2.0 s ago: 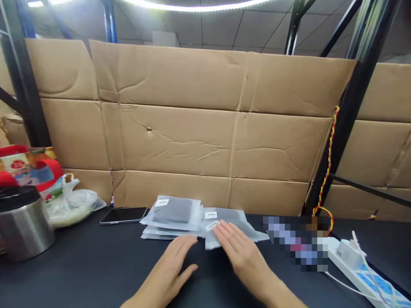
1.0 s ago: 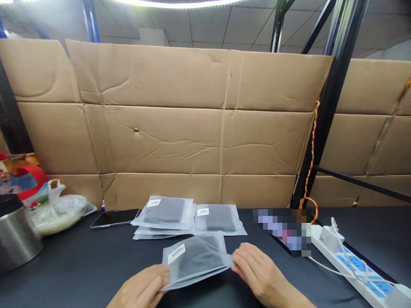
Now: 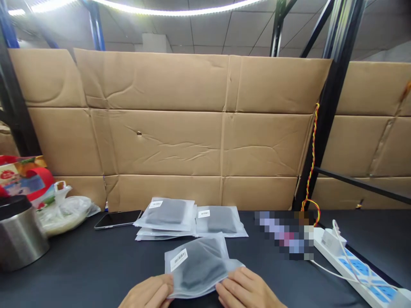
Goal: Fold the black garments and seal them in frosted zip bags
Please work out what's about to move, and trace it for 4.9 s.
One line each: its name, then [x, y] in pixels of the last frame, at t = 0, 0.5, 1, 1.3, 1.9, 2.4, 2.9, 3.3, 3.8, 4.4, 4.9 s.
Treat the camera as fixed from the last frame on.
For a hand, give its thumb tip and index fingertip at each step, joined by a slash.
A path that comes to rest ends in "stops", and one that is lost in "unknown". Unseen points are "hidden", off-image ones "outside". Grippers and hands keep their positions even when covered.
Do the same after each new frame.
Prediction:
frosted zip bag with label: [199, 267] [192, 262] [197, 276] [198, 287] [46, 303] [44, 292] stops
black garment: hidden hidden hidden outside outside [210, 288] [187, 291] [192, 279] [189, 278] [180, 291] [178, 279]
right hand: [224, 290]/[218, 287] [217, 279]/[209, 269] [204, 283]/[200, 279] outside outside [236, 260]/[230, 254] [219, 285]/[212, 264] [258, 250]/[257, 248] [255, 267]/[254, 271] [217, 270]/[209, 259] [215, 258]/[205, 248]

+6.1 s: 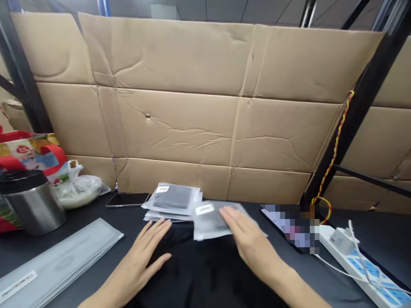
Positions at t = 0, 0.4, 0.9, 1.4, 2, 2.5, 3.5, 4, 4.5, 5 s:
frosted zip bag with label: [223, 222] [211, 245] [204, 250] [207, 247] [210, 249] [212, 253] [114, 260] [60, 263] stops
black garment: hidden hidden hidden hidden hidden [205, 272] [205, 275] [187, 280] [216, 276] [207, 268]
left hand: [167, 255]/[173, 227] [174, 273]/[187, 266] [168, 270]/[184, 262] [168, 268]/[181, 259] [177, 268]/[191, 240] [175, 256]/[201, 240] unknown
right hand: [244, 232]/[222, 212] [192, 284]/[192, 265] [231, 258]/[225, 259] [250, 249]/[243, 246] [238, 262]/[227, 256] [218, 267]/[209, 263] [207, 302]/[203, 307] [198, 307]/[194, 291] [241, 240]/[234, 250] [237, 247]/[232, 233]

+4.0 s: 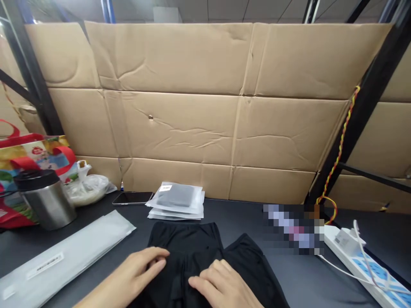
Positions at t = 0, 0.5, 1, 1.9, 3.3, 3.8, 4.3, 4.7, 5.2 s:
black garment: [186, 275] [214, 272] [206, 264] [199, 265] [207, 267] [203, 282] [196, 278] [191, 266] [194, 259]
left hand: [157, 262]/[163, 254] [192, 266]/[190, 266] [190, 234]/[185, 239] [160, 232]/[162, 231] [161, 236]/[163, 234] unknown
right hand: [196, 301]/[192, 285] [239, 238]/[233, 248] [235, 245]/[231, 231] [248, 235]/[246, 239] [252, 248]/[256, 245] [268, 273]/[268, 276] [242, 263]/[237, 257] [221, 226]/[221, 233] [219, 254]/[213, 231]

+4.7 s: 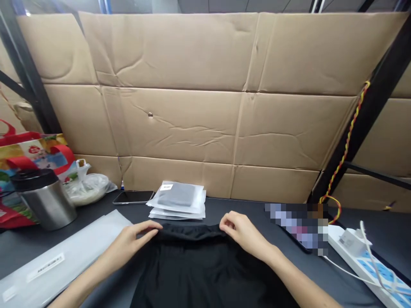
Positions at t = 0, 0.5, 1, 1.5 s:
black garment: [195, 267] [197, 260] [191, 254] [191, 254]
left hand: [157, 231]/[162, 230] [169, 249]/[177, 227] [172, 243]/[179, 222] [166, 235]/[170, 232]
right hand: [225, 226]/[224, 233] [222, 256]/[216, 231] [192, 219]/[189, 201] [197, 204]/[184, 194]

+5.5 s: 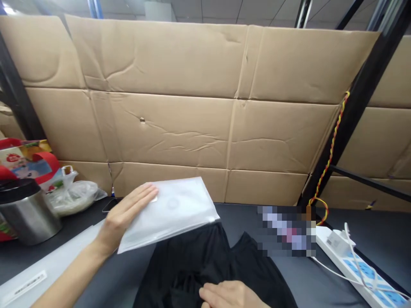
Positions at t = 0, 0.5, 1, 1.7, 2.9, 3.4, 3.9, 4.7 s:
frosted zip bag with label: [171, 211] [130, 231] [61, 265] stops
black garment: hidden hidden [191, 290] [198, 267] [205, 275] [216, 290] [208, 287] [194, 264]

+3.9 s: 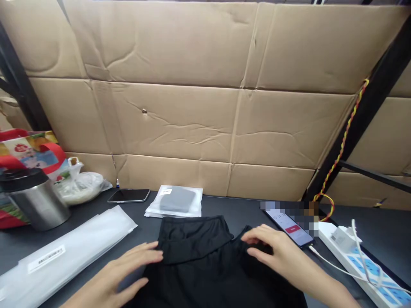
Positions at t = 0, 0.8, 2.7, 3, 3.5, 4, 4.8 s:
frosted zip bag with dark garment: [176, 200] [176, 200] [176, 200] [176, 200] [173, 199] [174, 197] [214, 243]
black garment: [209, 276] [195, 254] [201, 263] [200, 260] [193, 257] stops
right hand: [253, 249]/[245, 245] [222, 213]/[221, 221] [240, 259]/[238, 229] [224, 256]/[220, 230] [190, 217]/[189, 200] [183, 202]/[174, 194] [191, 270]/[188, 265]

